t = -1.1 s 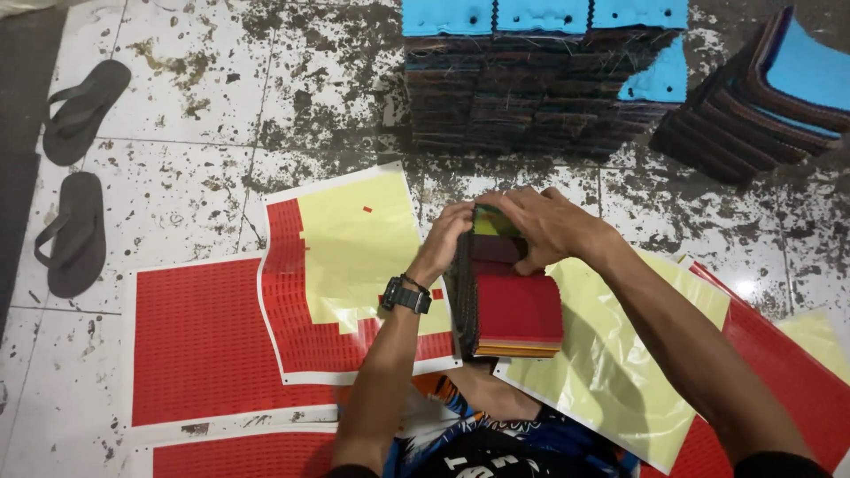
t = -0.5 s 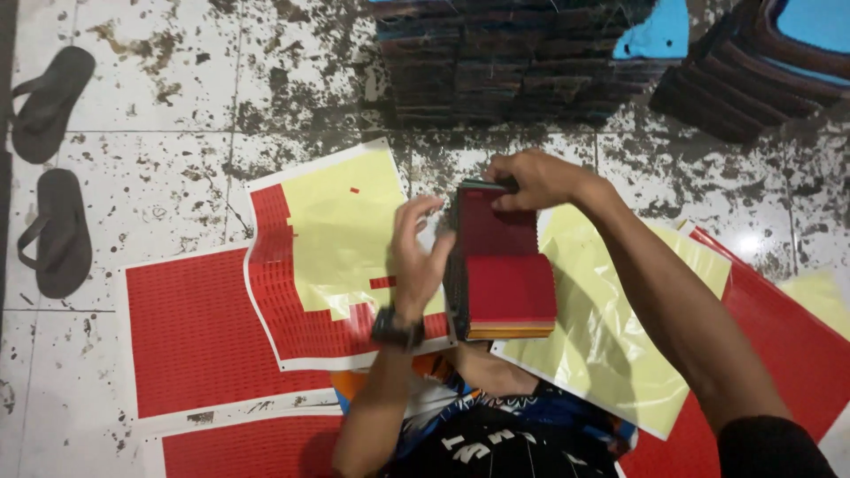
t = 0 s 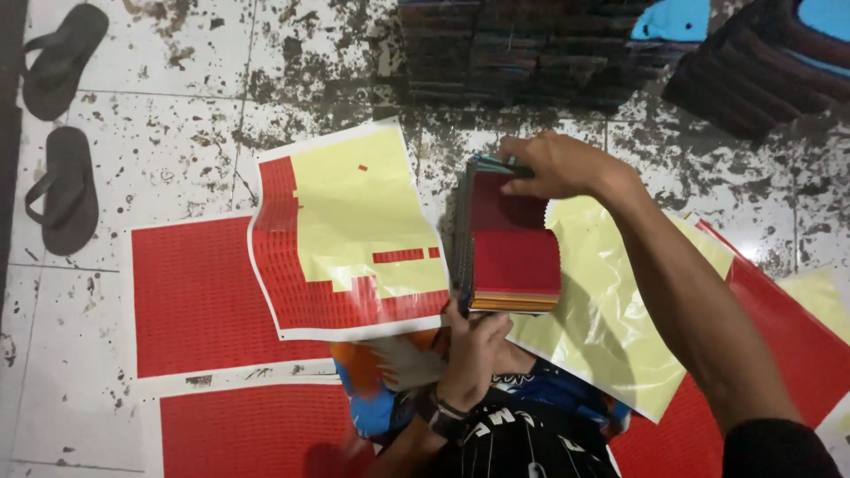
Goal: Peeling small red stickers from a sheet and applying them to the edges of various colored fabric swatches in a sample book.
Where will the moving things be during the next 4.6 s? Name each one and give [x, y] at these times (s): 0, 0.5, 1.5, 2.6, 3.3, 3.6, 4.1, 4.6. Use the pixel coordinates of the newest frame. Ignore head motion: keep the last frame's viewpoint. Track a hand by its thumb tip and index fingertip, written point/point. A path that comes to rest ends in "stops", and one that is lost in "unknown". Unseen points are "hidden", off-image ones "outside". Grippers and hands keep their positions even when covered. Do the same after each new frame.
fabric swatch book with blue cover: [511, 239] [507, 237] [506, 224] [499, 225] [509, 223] [508, 223] [523, 229] [694, 116]
left hand: [500, 311]/[466, 288] [497, 305]/[472, 280] [457, 158]/[470, 153] [488, 183]/[466, 127] [496, 195]/[478, 119] [501, 176]/[471, 117] [513, 293]/[512, 208] [658, 180]/[644, 130]
right hand: [507, 191]/[508, 166] [516, 281]/[501, 245] [513, 180]/[503, 150] [525, 228]/[522, 171] [518, 198]/[527, 154] [518, 200]/[517, 171] [539, 218]/[552, 176] [762, 66]/[749, 52]

